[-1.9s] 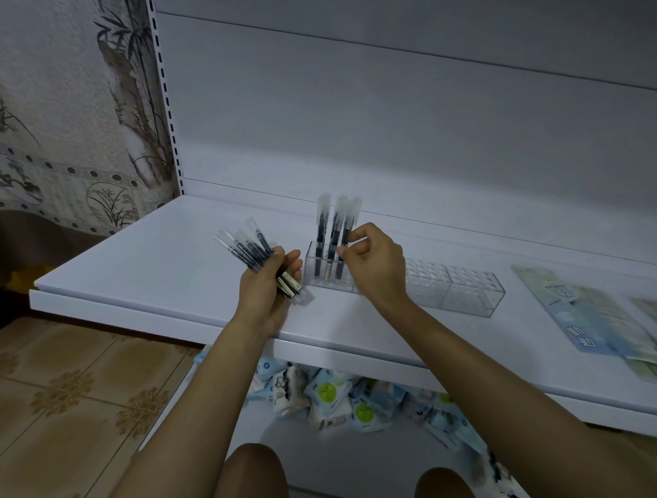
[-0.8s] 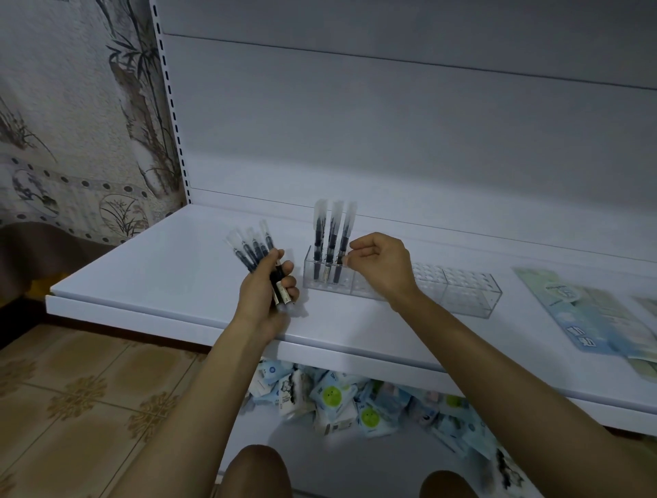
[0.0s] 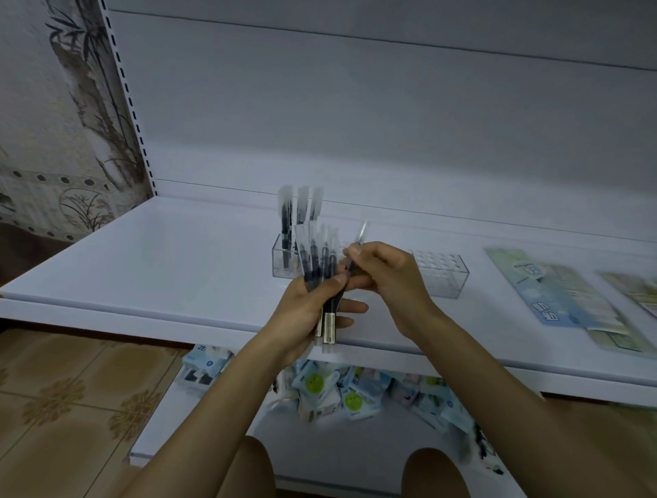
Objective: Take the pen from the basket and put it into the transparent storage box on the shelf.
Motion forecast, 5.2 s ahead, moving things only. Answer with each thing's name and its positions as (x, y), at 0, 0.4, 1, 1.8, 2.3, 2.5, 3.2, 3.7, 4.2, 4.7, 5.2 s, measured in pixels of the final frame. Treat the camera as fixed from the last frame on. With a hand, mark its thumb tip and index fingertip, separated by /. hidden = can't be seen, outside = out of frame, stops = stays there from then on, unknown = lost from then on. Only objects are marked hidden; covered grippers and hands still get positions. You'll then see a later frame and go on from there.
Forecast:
bunch of black pens: (320, 279) (276, 255) (265, 251) (262, 252) (265, 252) (267, 252) (272, 255) (275, 254) (278, 255) (274, 255) (271, 250)
black pen with clear cap: (349, 263) (383, 239) (337, 206) (324, 222) stops
black pen with clear cap: hidden hidden hidden hidden hidden hidden hidden hidden (298, 243) (315, 236) (369, 204)
left hand: (344, 270)/(360, 265) (297, 247)/(302, 253) (283, 244)/(291, 247) (279, 247)/(285, 241) (281, 248)/(287, 243) (284, 251)/(287, 244) (289, 250)/(289, 252) (290, 253)/(298, 255) (292, 255)/(303, 257) (292, 256)/(301, 254) (284, 242)/(288, 259)
right hand: (352, 249)/(346, 261) (399, 220)/(389, 227) (338, 198)/(345, 189) (316, 229)/(325, 223) (323, 232)/(326, 221) (319, 230)/(325, 223) (320, 231)/(330, 207) (305, 237)/(310, 233) (293, 245)/(295, 252) (306, 249)/(310, 250) (366, 209)/(359, 194)

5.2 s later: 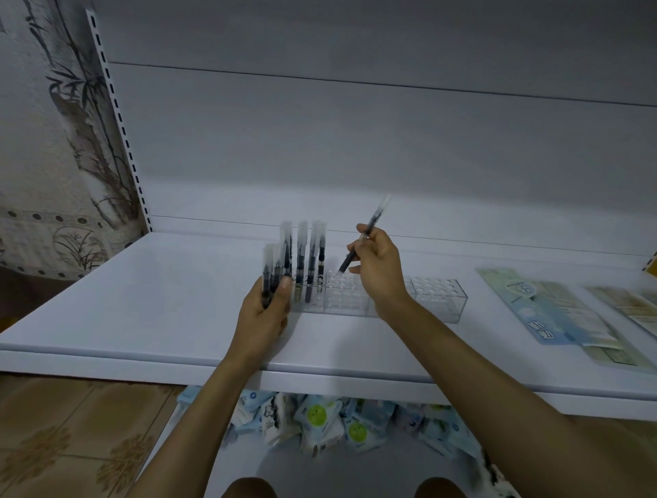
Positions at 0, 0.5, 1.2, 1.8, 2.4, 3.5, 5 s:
bunch of black pens: (272, 285) (271, 285) (264, 282) (262, 283) (262, 282) (291, 288) (251, 277)
black pen with clear cap: (364, 235) (337, 237) (321, 258) (324, 255) (322, 259) hidden hidden
black pen with clear cap: hidden hidden hidden hidden hidden (312, 269) (328, 241)
left hand: (286, 277)/(289, 293) (280, 279)/(287, 285) (273, 276)/(279, 278) (270, 275)/(279, 277) (270, 276)/(279, 276) (302, 292)/(310, 294) (256, 275)/(264, 271)
right hand: (362, 240)/(355, 226) (337, 246)/(334, 232) (322, 266)/(324, 260) (324, 267)/(325, 261) (321, 267)/(328, 259) (315, 257)/(308, 254) (326, 243)/(335, 216)

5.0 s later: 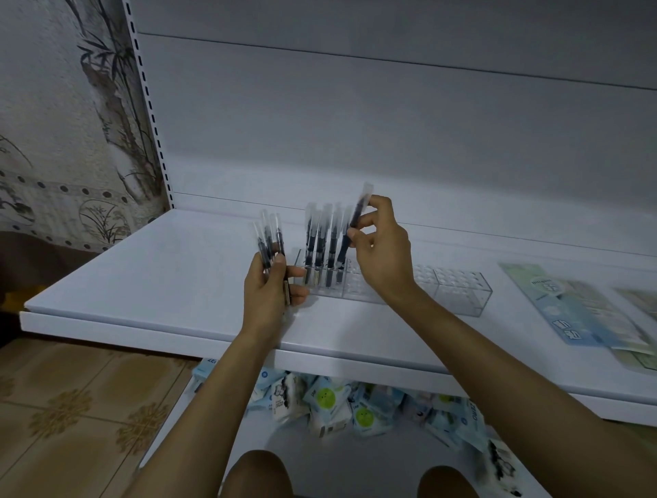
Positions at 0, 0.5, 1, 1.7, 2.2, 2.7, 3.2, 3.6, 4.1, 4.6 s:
bunch of black pens: (274, 257) (278, 253) (279, 253) (275, 253) (341, 255) (358, 259) (331, 256) stops
black pen with clear cap: (353, 225) (344, 237) (342, 247) (342, 247) hidden hidden hidden hidden hidden hidden
black pen with clear cap: hidden hidden hidden hidden (371, 252) (399, 255) (408, 225) (381, 225) (361, 233) (359, 233)
left hand: (279, 255)/(287, 252) (284, 253)/(296, 250) (284, 254)/(296, 250) (280, 254)/(294, 251) (355, 253)/(362, 255) (365, 264)/(372, 269) (334, 255)/(346, 265) (326, 257)/(342, 276) stops
right hand: (350, 227)/(361, 199) (343, 239)/(350, 208) (339, 254)/(347, 243) (344, 256)/(355, 249) (368, 248)/(359, 250) (386, 259)/(382, 248) (395, 227)/(400, 214) (373, 228)/(377, 207) (358, 240)/(357, 219) (354, 248)/(353, 234)

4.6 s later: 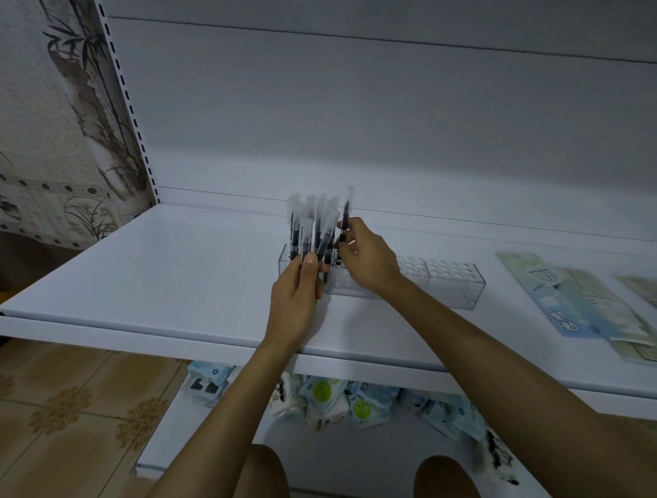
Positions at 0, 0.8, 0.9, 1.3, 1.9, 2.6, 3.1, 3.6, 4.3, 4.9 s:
black pen with clear cap: hidden hidden hidden (341, 257) (379, 236) (351, 227) (341, 238) stops
black pen with clear cap: hidden hidden hidden hidden hidden hidden hidden hidden (338, 262) (381, 214)
left hand: (309, 253)/(328, 271) (319, 257)/(324, 277) (318, 256)/(325, 277) (333, 265)/(337, 281) (324, 259)/(328, 279) (310, 258)/(320, 274) (312, 259)/(324, 273) (312, 258)/(325, 273) (338, 271)/(341, 270) (298, 262)/(292, 251)
right hand: (342, 241)/(340, 226) (347, 231)/(353, 213) (362, 215)/(364, 202) (341, 256)/(346, 251) (371, 235)/(388, 224) (345, 232)/(356, 217) (337, 249)/(349, 231) (338, 247)/(351, 230) (343, 256)/(343, 256) (380, 215)/(390, 195)

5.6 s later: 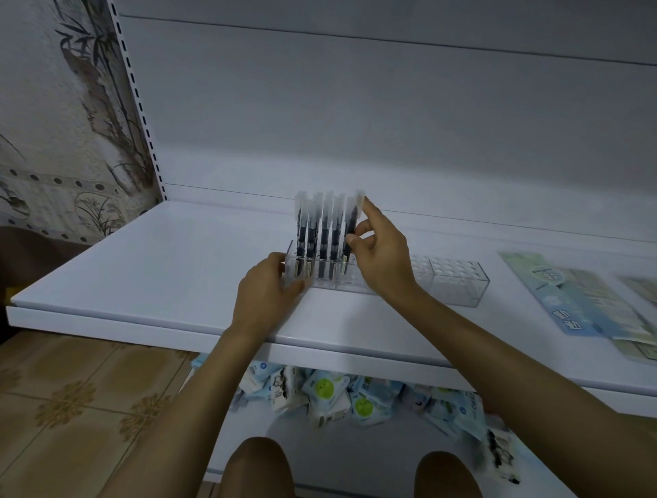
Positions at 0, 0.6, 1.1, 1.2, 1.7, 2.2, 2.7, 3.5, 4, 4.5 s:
left hand: (307, 273)/(289, 258) (297, 272)/(289, 271) (293, 272)/(285, 264) (293, 272)/(285, 265) (297, 273)/(285, 266) (309, 349)/(305, 316) outside outside outside outside
right hand: (350, 232)/(362, 194) (343, 251)/(356, 240) (343, 251)/(356, 240) (343, 250)/(357, 240) (341, 254)/(356, 236) (368, 367)/(374, 331) outside outside outside outside

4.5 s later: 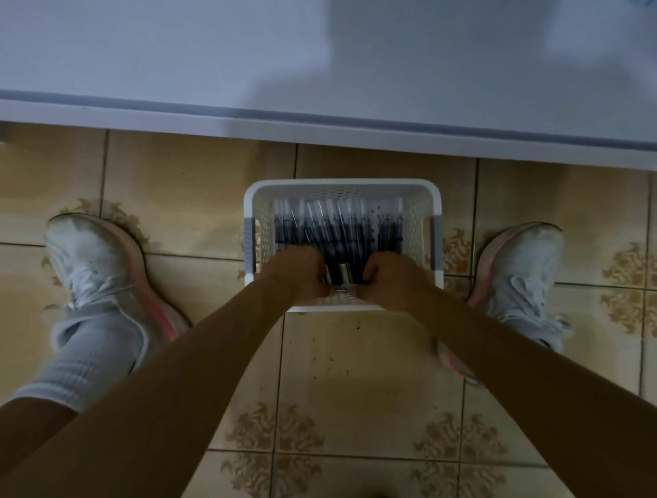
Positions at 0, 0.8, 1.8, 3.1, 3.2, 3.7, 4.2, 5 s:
left hand: (332, 285)/(319, 280) (318, 238)/(298, 221) (346, 245)/(317, 244) unknown
right hand: (352, 288)/(362, 278) (377, 242)/(377, 236) (348, 256)/(345, 240) unknown

